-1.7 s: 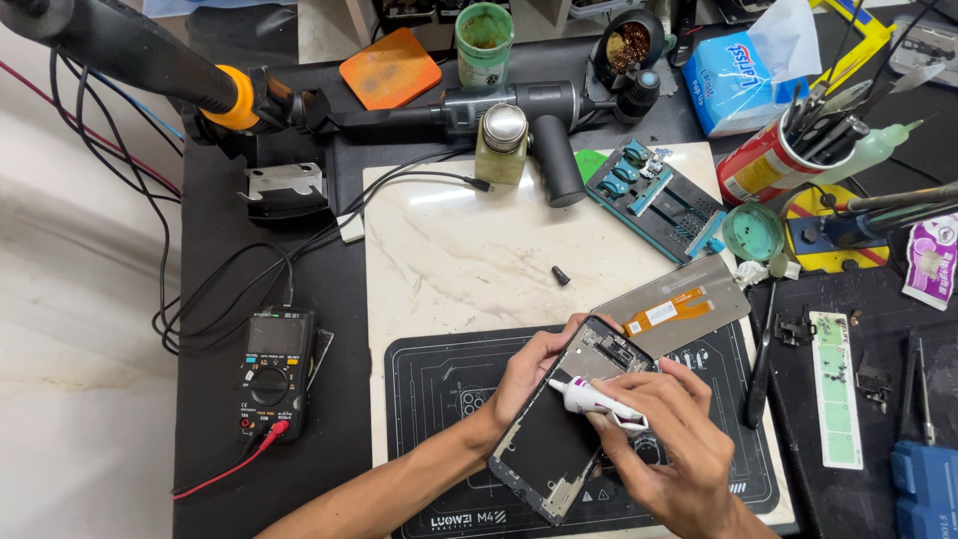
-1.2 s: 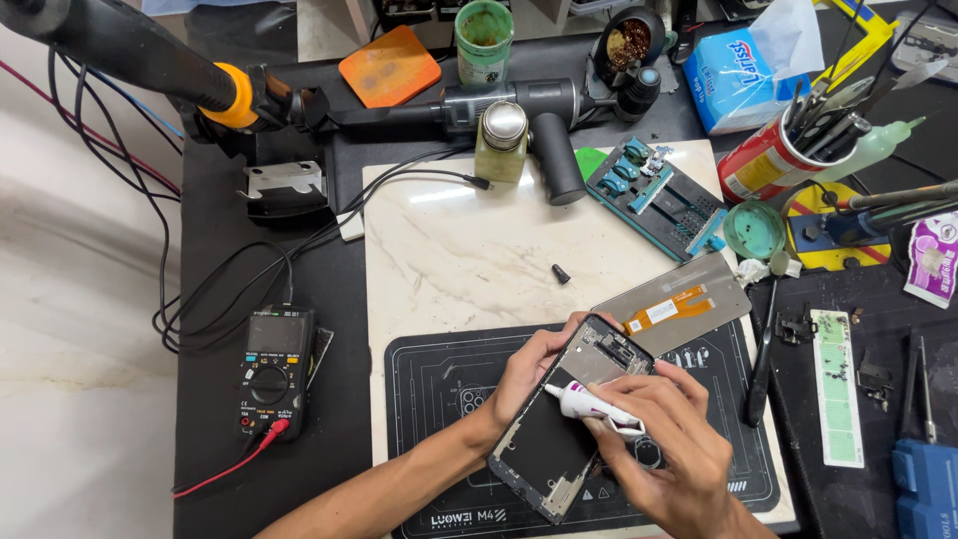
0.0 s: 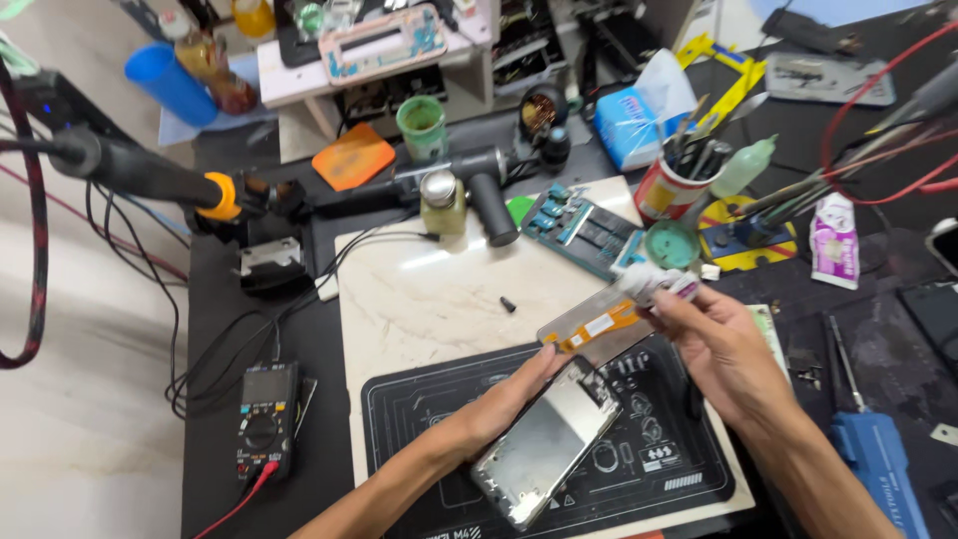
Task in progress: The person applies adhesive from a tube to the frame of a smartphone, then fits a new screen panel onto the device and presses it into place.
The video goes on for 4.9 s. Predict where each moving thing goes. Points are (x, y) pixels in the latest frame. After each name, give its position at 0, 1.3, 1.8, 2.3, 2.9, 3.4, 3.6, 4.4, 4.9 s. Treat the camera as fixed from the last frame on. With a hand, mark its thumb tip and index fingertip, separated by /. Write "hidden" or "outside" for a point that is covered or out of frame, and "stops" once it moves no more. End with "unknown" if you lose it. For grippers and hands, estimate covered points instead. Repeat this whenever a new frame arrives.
black smartphone frame: (546, 442) (585, 389) stops
white and purple glue tube: (659, 284) (629, 327) (569, 304) (582, 318) (596, 330) (595, 336) (591, 345) (591, 357) (553, 312)
crumpled white tissue: (705, 286) (705, 286) (703, 282) (702, 278) (665, 300) (618, 338) (614, 347) (632, 339) (707, 258)
left hand: (547, 349)/(590, 366) (638, 395)/(615, 301) (583, 328)/(592, 304) (600, 345)/(601, 326) (619, 347)/(617, 323) (615, 350)/(617, 326) (620, 363)/(620, 343) (612, 375)/(612, 362) (571, 324)/(579, 326)
right hand: (667, 298)/(649, 285) (636, 347)/(630, 320) (720, 309)/(709, 285) (725, 285)/(709, 264) (690, 297)/(691, 286) (656, 332)/(634, 319) (654, 340)/(637, 327) (662, 341)/(659, 320) (730, 260)/(730, 255)

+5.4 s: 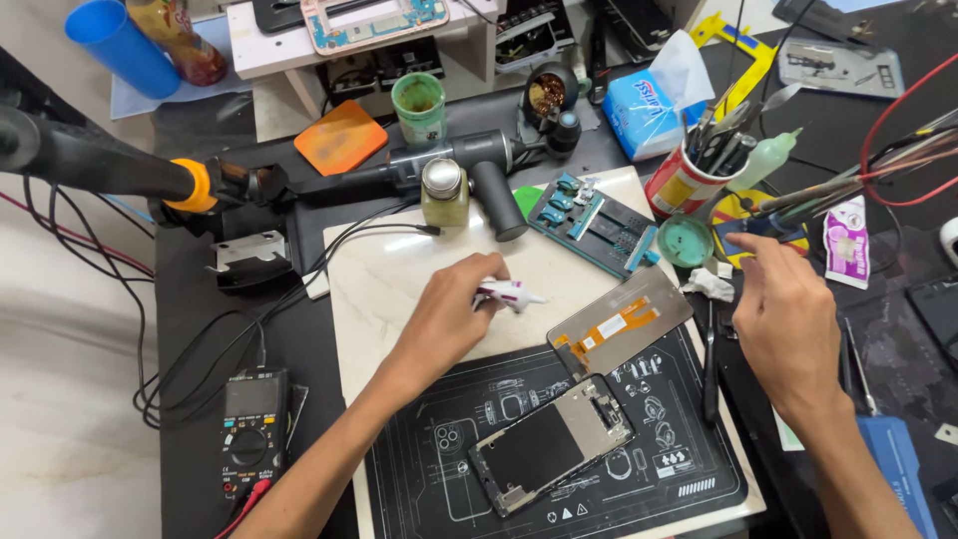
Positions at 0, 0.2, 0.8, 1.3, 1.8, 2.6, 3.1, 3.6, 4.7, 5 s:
white and purple glue tube: (503, 293) (519, 303) (536, 325) (552, 338) (591, 390) (590, 394) (592, 394) (594, 397) stops
left hand: (500, 297)/(502, 280) (503, 306)/(512, 289) (576, 348)/(569, 339) (594, 367)/(597, 352) (629, 425)/(613, 392) (626, 431)/(613, 391) (626, 431)/(613, 388) (620, 429)/(614, 379) stops
right hand: (747, 260)/(737, 237) (729, 261)/(729, 239) (589, 377)/(593, 345) (634, 372)/(629, 341) (709, 399)/(699, 375) (700, 417)/(699, 391) (700, 415)/(696, 390) (696, 414)/(694, 389) (703, 415)/(699, 398) (701, 420)/(698, 399)

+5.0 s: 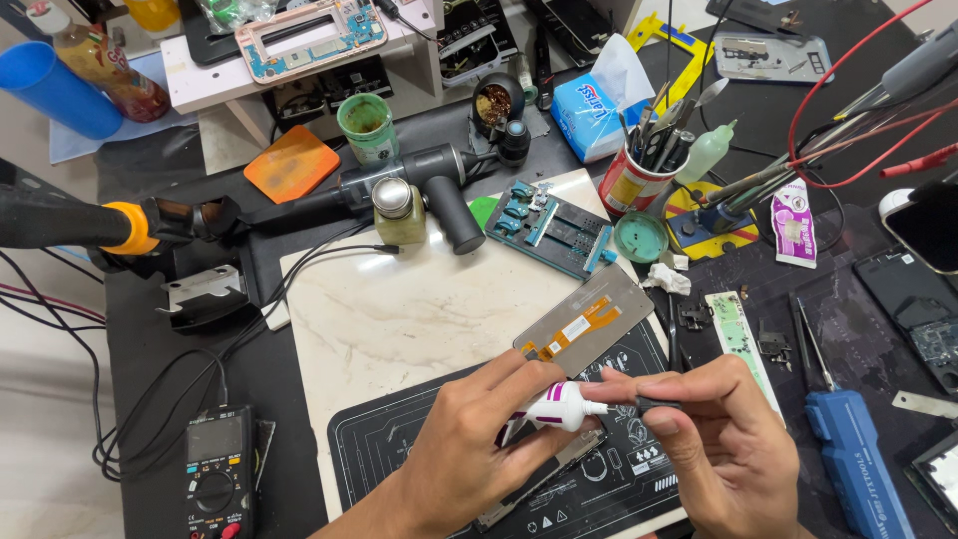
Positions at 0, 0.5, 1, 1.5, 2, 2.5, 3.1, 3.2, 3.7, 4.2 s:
white and purple glue tube: (555, 407) (555, 407) (554, 407) (554, 406) (546, 403) (549, 406) (549, 407) (550, 408) (547, 385) (530, 390)
left hand: (584, 436)/(572, 385) (583, 434)/(574, 383) (583, 434)/(571, 387) (578, 432)/(570, 382) (587, 438)/(569, 396) (589, 446)/(573, 403) (588, 447)/(576, 402) (589, 449)/(574, 404) (564, 411)/(546, 369) (558, 417)/(553, 382)
right hand: (657, 416)/(654, 395) (661, 415)/(655, 394) (659, 411)/(653, 394) (654, 415)/(651, 394) (647, 413)/(635, 390) (658, 420)/(650, 397) (655, 420)/(652, 395) (653, 419)/(646, 397) (574, 371)/(568, 395) (572, 391)/(582, 375)

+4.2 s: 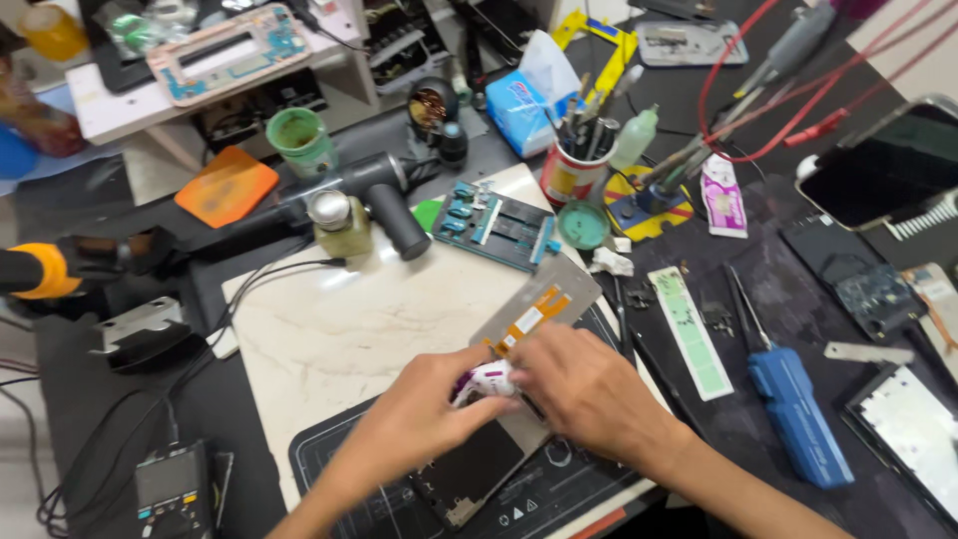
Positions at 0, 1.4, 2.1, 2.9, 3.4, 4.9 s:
white and purple glue tube: (486, 383) (708, 232) stops
crumpled white tissue: (611, 262) (611, 262) (667, 281) (615, 294) (627, 256) (627, 256)
screen panel with orange flex cable: (536, 310) (569, 293) (572, 300) (536, 319) (516, 311) (518, 359)
left hand: (514, 406)/(508, 373) (560, 349)/(548, 270) (545, 350)/(547, 292) (521, 378)/(499, 317) (507, 370)/(482, 309) (494, 343)/(515, 331)
right hand: (527, 379)/(534, 362) (755, 247)/(772, 227) (678, 279)/(667, 279) (629, 267)/(639, 284) (628, 292)/(627, 297) (578, 459)/(543, 397)

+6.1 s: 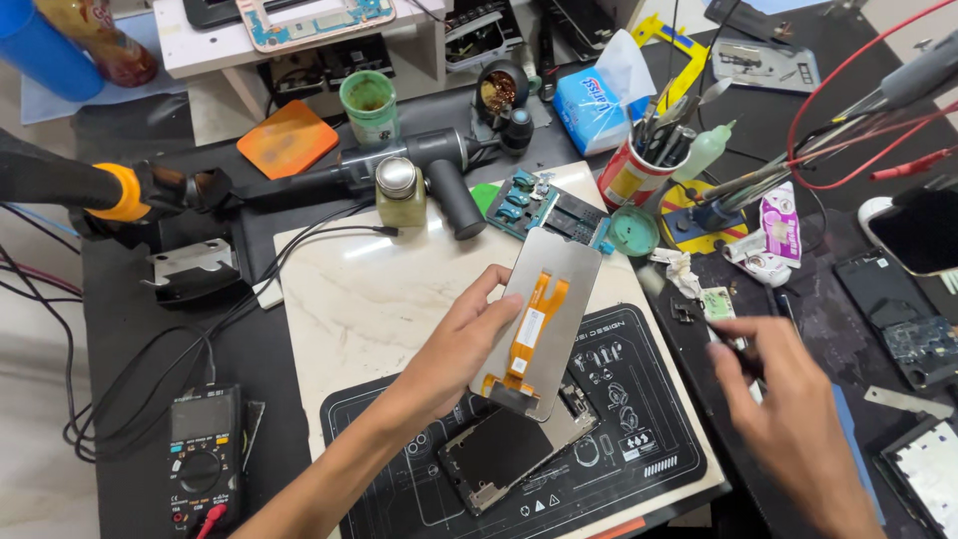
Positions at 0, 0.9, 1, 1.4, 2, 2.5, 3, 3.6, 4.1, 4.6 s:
screen panel with orange flex cable: (536, 322) (549, 339) (542, 324) (558, 323) (574, 325) (572, 334) (557, 322) (557, 310) (572, 316) (566, 321)
black toothbrush: (704, 325) (598, 393) (629, 356) (691, 334) (621, 346) (693, 229) (775, 99) (691, 115) stops
left hand: (517, 298)/(531, 298) (530, 313)/(548, 310) (524, 313)/(540, 297) (545, 364)/(549, 287) (550, 385)/(564, 285) (555, 385)/(565, 290) (545, 342)/(552, 285) (530, 345)/(546, 271) (545, 350)/(562, 292) (534, 348)/(556, 291)
right hand: (719, 357)/(724, 329) (671, 418)/(620, 376) (686, 397)/(650, 349) (711, 366)/(705, 326) (683, 390)/(631, 340) (733, 332)/(709, 286) (752, 120)/(797, 76) (700, 169)/(740, 114) (570, 338)/(563, 301) (604, 335)/(567, 312)

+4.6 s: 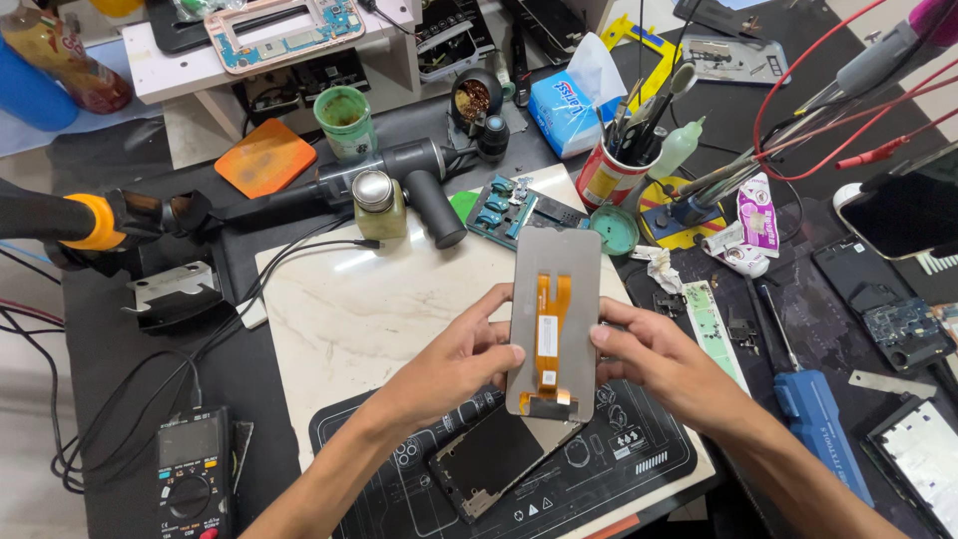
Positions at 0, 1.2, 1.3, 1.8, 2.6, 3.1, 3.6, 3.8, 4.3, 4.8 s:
screen panel with orange flex cable: (554, 325) (572, 336) (573, 344) (566, 325) (569, 331) (567, 332) (550, 347) (554, 356) (595, 292) (613, 285)
left hand: (524, 353)/(543, 295) (538, 364)/(558, 305) (539, 367)/(560, 312) (528, 335)/(549, 300) (542, 358)/(553, 311) (537, 355)/(550, 314) (526, 327)/(556, 326) (533, 334)/(561, 344) (507, 319)/(536, 330) (502, 528)/(455, 410)
right hand: (591, 336)/(555, 315) (579, 342)/(571, 296) (610, 285)/(602, 279) (596, 350)/(575, 337) (587, 369)/(575, 332) (617, 344)/(596, 329) (581, 384)/(560, 363) (624, 300)/(600, 347) (616, 327)/(595, 297) (642, 308)/(614, 289)

